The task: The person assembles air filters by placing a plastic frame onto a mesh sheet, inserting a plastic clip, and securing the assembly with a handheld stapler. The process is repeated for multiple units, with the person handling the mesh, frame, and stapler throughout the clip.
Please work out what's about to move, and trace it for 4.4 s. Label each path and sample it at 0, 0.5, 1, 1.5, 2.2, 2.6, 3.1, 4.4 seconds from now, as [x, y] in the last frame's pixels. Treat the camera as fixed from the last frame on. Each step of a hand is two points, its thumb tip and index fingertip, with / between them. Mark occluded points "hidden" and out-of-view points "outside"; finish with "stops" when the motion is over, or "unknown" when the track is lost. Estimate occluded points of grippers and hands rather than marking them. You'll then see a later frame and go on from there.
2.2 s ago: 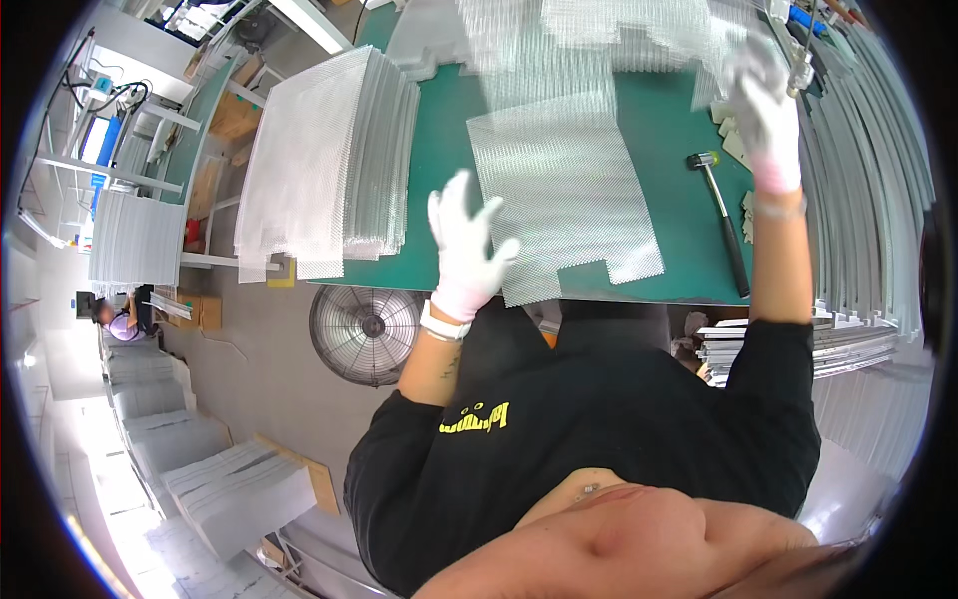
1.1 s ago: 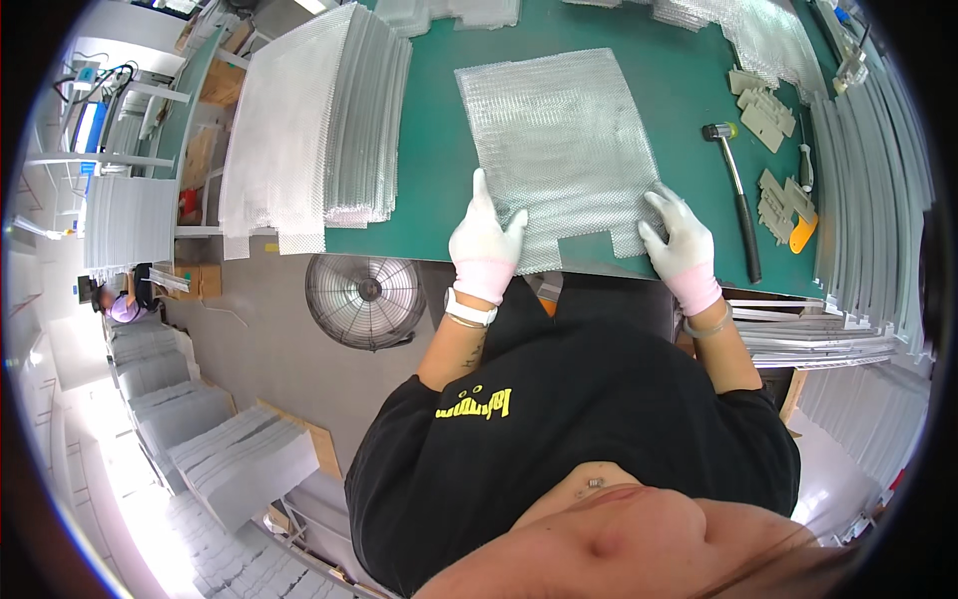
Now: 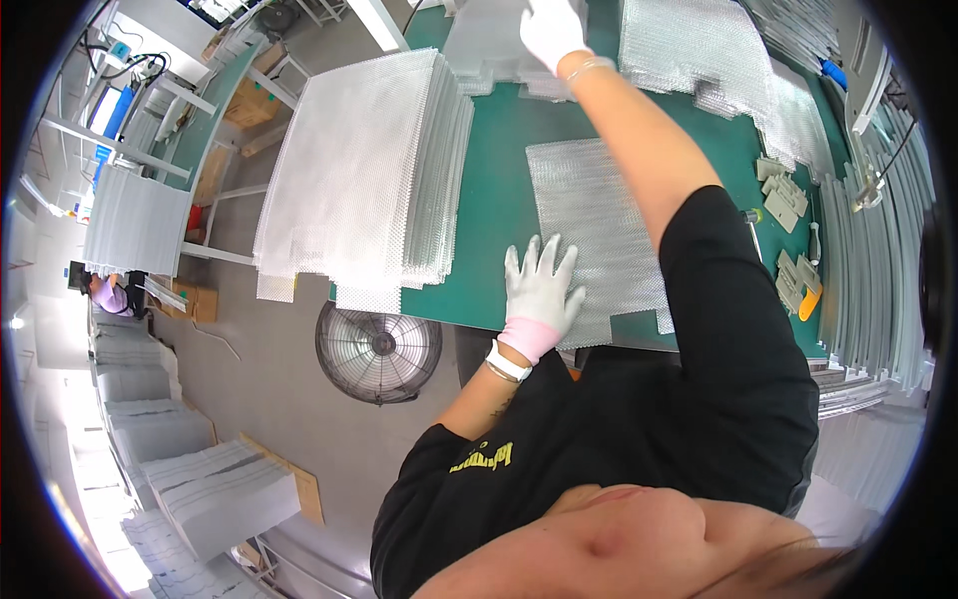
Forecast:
silver mesh sheet: [506, 37] [636, 139] [643, 242] [638, 240] [678, 233] [678, 233] [678, 233] hidden
silver mesh sheet: hidden hidden hidden hidden hidden [779, 113] [670, 100] [603, 231]
left hand: [579, 289]/[570, 247] [561, 259]/[540, 211] [566, 300]/[517, 253] [563, 299]/[521, 257] [558, 302]/[550, 249] [539, 298]/[513, 251] [682, 243]/[680, 187] [569, 282]/[536, 228]
right hand: [530, 17]/outside [747, 171]/[749, 129] [681, 295]/[693, 255] [669, 292]/[681, 259] [763, 150]/[774, 148] [799, 94]/[802, 91] [708, 234]/[704, 212] [665, 289]/[674, 263]

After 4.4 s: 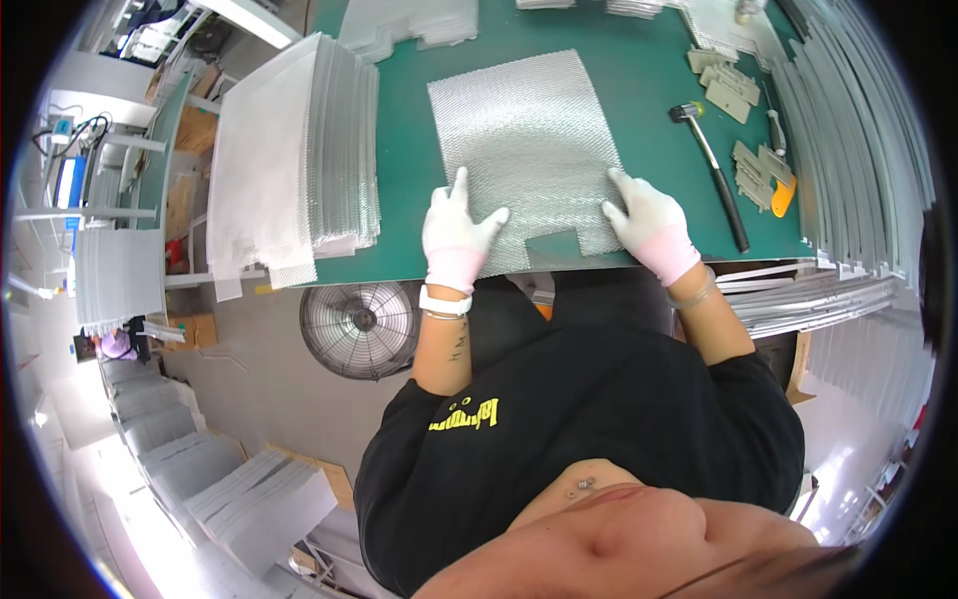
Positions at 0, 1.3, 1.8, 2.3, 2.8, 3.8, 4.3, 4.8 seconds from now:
silver mesh sheet: [527, 157] [541, 182] [539, 187] [539, 187] [540, 180] [554, 216] [553, 207] [542, 132]
beige plastic clip: hidden [563, 295] [560, 289] [559, 292] [563, 292] [632, 306] [618, 305] [562, 224]
left hand: [505, 217]/[459, 171] [526, 276]/[537, 278] [556, 285]/[566, 292] [545, 288]/[560, 283] [574, 241]/[579, 188] [611, 289]/[623, 248] [609, 287]/[624, 246] [593, 336]/[608, 328]
right hand: [608, 203]/[614, 174] [584, 285]/[567, 283] [581, 282]/[577, 284] [599, 268]/[596, 279] [573, 283]/[557, 288] [629, 285]/[623, 282] [622, 271]/[611, 272] [704, 291]/[703, 288]

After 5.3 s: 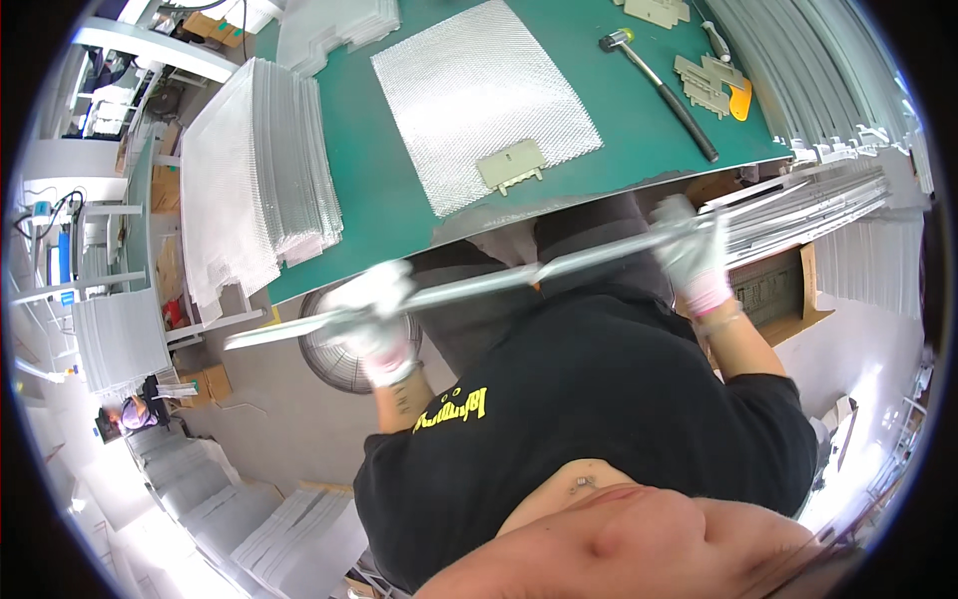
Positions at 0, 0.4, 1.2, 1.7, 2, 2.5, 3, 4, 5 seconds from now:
silver mesh sheet: [482, 102] [482, 102] [482, 102] [477, 57] [478, 64] [474, 70] [460, 83] [430, 70] outside
beige plastic clip: [510, 163] [510, 163] [510, 163] [487, 128] [493, 130] [493, 138] [488, 152] [478, 183] [391, 82]
long gray frame strip: [516, 277] [561, 350] [583, 327] [564, 338] [538, 347] [532, 354] [584, 341] [557, 367] [453, 284]
left hand: [321, 320]/[378, 282] [383, 312]/[445, 300] [556, 214]/[575, 204] [560, 107]/[573, 101] [577, 107]/[592, 106] [570, 104]/[584, 101] [564, 117]/[577, 112] [381, 235]/[340, 212] [233, 256]/[218, 218]
right hand: [717, 202]/[675, 199] [901, 179]/[883, 173] [608, 181]/[619, 133] [611, 171]/[601, 131] [602, 172]/[599, 131] [606, 178]/[604, 133] [593, 141]/[577, 109] [574, 125]/[571, 120] outside

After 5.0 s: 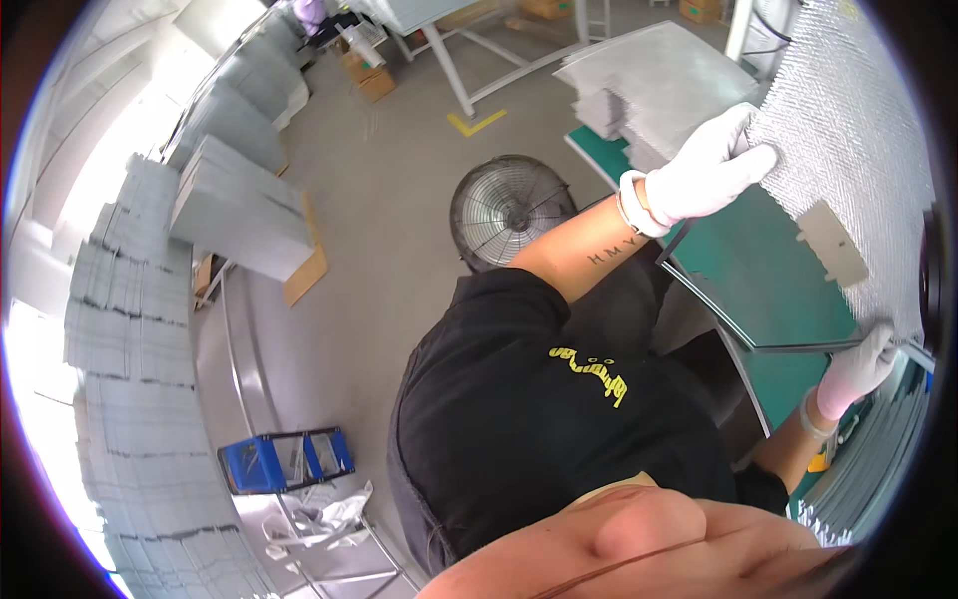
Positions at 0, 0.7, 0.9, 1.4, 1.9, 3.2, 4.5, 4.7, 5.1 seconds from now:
silver mesh sheet: [853, 165] [848, 173] [852, 172] [848, 188] [839, 206] [862, 211] [809, 183] [812, 187] [817, 187]
beige plastic clip: [832, 244] [801, 256] [803, 244] [804, 248] [795, 258] [809, 251] [772, 267] stops
long gray frame strip: [704, 304] [745, 292] [756, 297] [766, 287] [768, 282] [772, 278] [751, 292] stops
left hand: [764, 162]/[766, 141] [746, 198]/[739, 199] [749, 175]/[741, 175] [756, 147]/[742, 144] [762, 171]/[743, 170] [775, 159]/[776, 149] [721, 196]/[729, 185] [720, 196]/[727, 190] [719, 195]/[725, 192]
right hand: [876, 323]/[874, 318] [843, 311]/[851, 300] [854, 303]/[860, 293] [868, 300]/[873, 304] [850, 324]/[863, 309] [880, 328]/[897, 321] [834, 336]/[846, 316] [820, 335]/[834, 320] [825, 328]/[830, 311]

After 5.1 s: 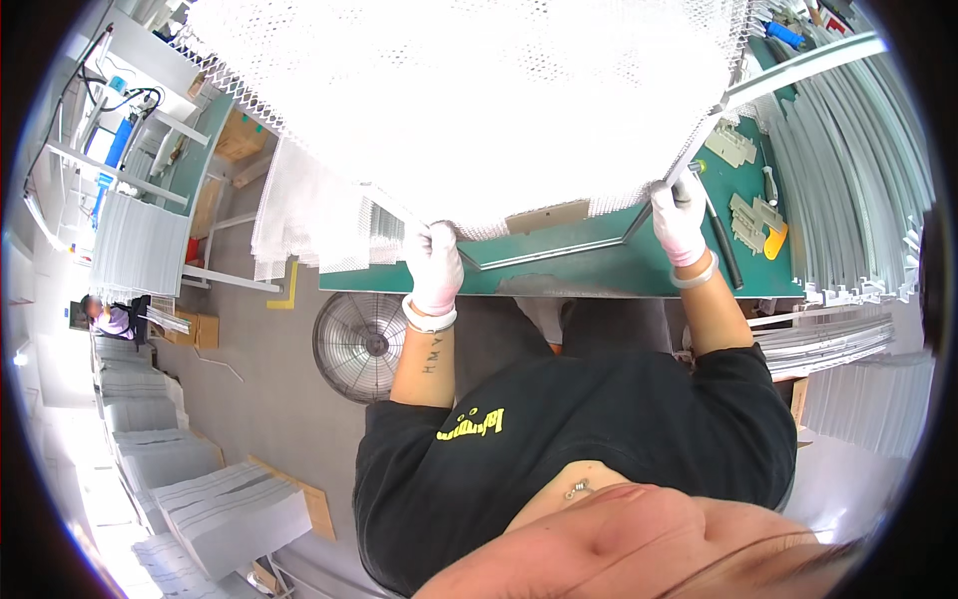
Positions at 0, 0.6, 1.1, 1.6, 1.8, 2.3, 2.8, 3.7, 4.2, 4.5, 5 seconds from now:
silver mesh sheet: [509, 97] [500, 157] [545, 208] [557, 242] [558, 242] [601, 237] [560, 223] [553, 171] stops
beige plastic clip: [548, 217] [548, 284] [563, 305] [565, 315] [565, 319] [604, 305] [548, 290] [554, 223] stops
long gray frame strip: [551, 253] [580, 356] [586, 402] [580, 412] [578, 413] [582, 422] [643, 354] [651, 346] stops
left hand: [439, 221]/[442, 210] [440, 280]/[439, 285] [485, 291]/[488, 296] [487, 302]/[492, 299] [487, 304]/[493, 305] [442, 318]/[452, 325] [594, 329]/[607, 315] [623, 213]/[627, 206] stops
right hand: [656, 182]/[646, 160] [652, 237]/[655, 212] [647, 264]/[640, 254] [637, 288]/[636, 274] [637, 293]/[638, 279] [670, 285]/[672, 276] [626, 300]/[633, 274] [651, 283]/[652, 254] stops

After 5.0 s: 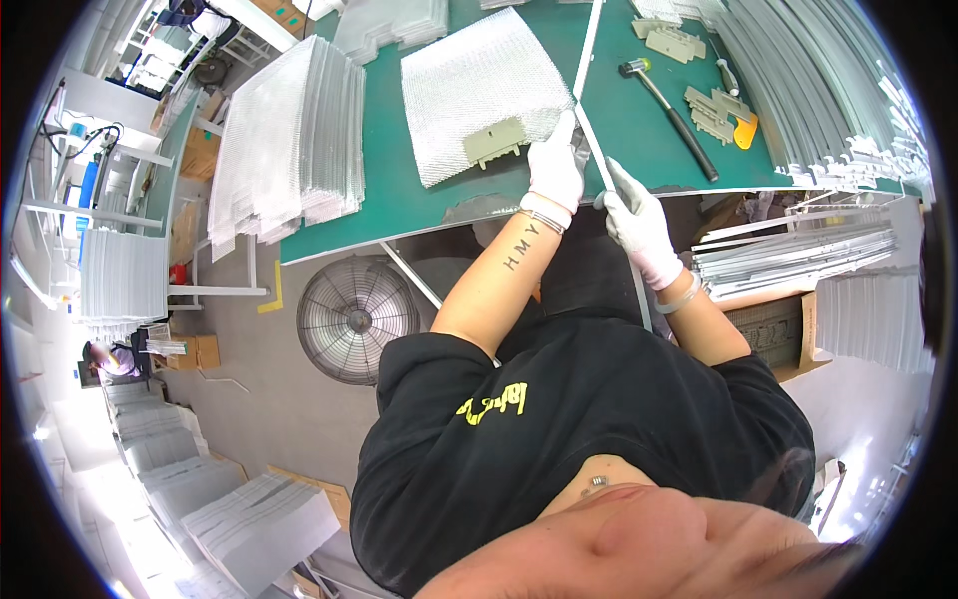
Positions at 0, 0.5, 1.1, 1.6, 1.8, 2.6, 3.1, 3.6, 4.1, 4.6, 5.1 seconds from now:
silver mesh sheet: [482, 94] [493, 100] [463, 127] [440, 123] [488, 95] [380, 54] outside outside outside [483, 65] [479, 58]
beige plastic clip: [495, 141] [508, 147] [485, 166] [476, 179] [513, 164] [449, 216] [462, 25] [494, 95] [478, 83] [498, 135] hidden
long gray frame strip: [633, 262] [637, 240] [532, 368] [554, 374] [547, 370] [516, 283] [465, 125] [503, 144] [481, 113] [506, 134] [506, 39]
left hand: [564, 116]/[567, 110] [580, 177]/[583, 160] [395, 251]/[387, 244] [364, 219]/[379, 190] [417, 194]/[409, 167] [338, 263]/[318, 233] [345, 66]/[337, 49] [417, 128]/[407, 110] [348, 59]/[332, 55] [406, 121]/[391, 108] [330, 149]/[357, 137]
right hand: [608, 193]/[607, 162] [572, 113]/[572, 111] [553, 124]/[546, 129] [558, 119]/[553, 122] [594, 127]/[595, 131] [564, 161]/[548, 116] outside [580, 66]/[577, 47] outside [585, 61]/[580, 39] [639, 1]/outside

